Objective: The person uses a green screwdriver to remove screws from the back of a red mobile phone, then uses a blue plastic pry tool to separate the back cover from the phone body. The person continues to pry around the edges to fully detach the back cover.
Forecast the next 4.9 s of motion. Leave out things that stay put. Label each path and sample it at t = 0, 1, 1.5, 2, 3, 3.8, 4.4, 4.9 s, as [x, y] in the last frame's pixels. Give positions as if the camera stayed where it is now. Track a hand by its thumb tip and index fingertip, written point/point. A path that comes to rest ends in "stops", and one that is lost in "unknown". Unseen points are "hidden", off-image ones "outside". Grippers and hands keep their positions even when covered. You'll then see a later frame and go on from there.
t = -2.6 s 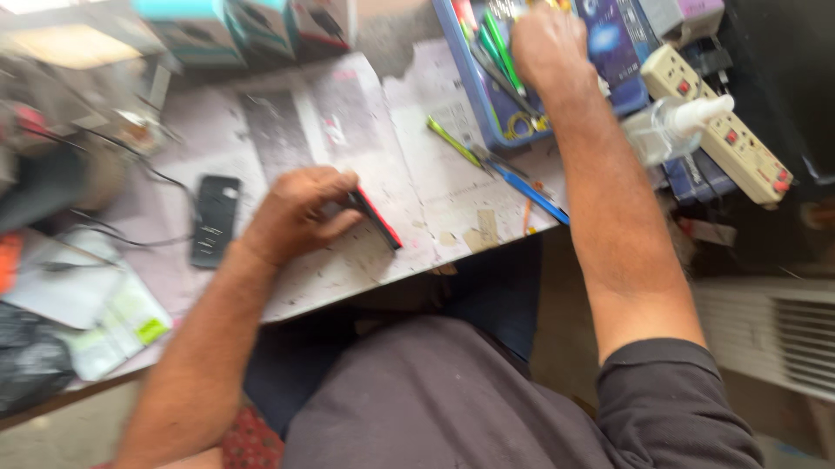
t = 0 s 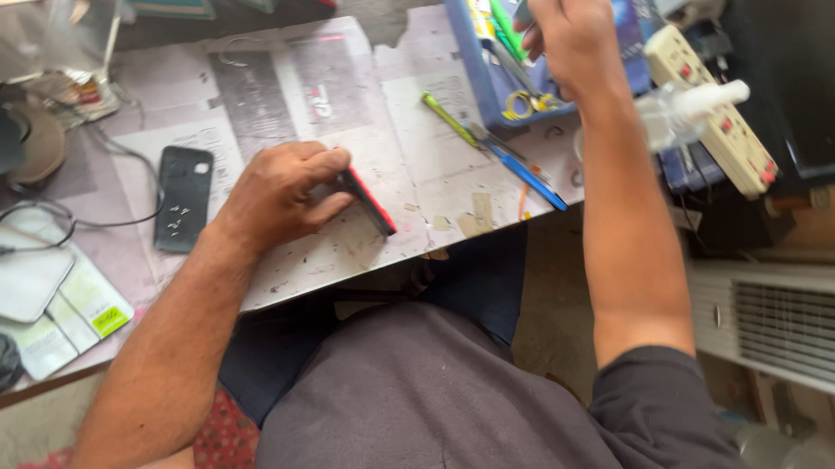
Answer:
blue plastic pry pick: [524, 14] [359, 156] [387, 207] [385, 206] [360, 158] [351, 146] stops
left hand: [361, 192]/[359, 157] [368, 224]/[356, 175] [364, 216]/[352, 172] [358, 213]/[351, 171] [362, 207]/[357, 170] [365, 219]/[361, 162] [364, 219]/[358, 166] [356, 205]/[361, 159]
right hand: outside/[496, 1] [365, 155]/[358, 137] [370, 214]/[379, 201] [368, 205]/[373, 195] [361, 155]/[363, 145] [355, 145]/[350, 137] stops

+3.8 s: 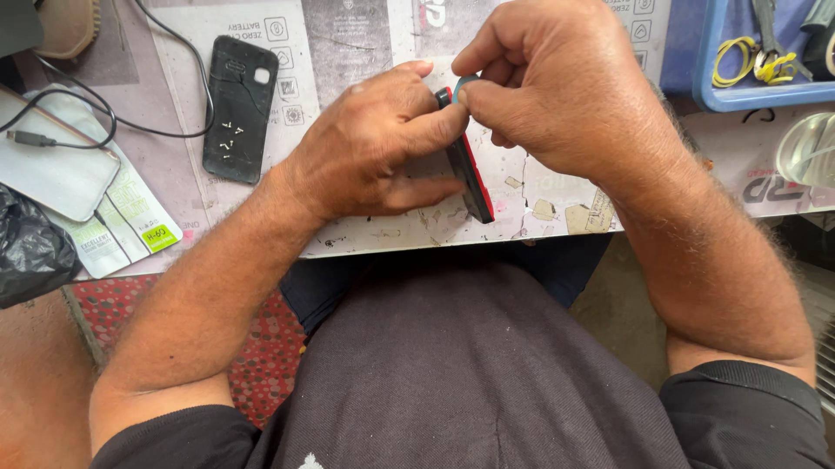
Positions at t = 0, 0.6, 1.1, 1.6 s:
left hand: [454, 184]/[472, 116] [453, 184]/[467, 120] [447, 162]/[473, 111] [458, 150]/[467, 122]

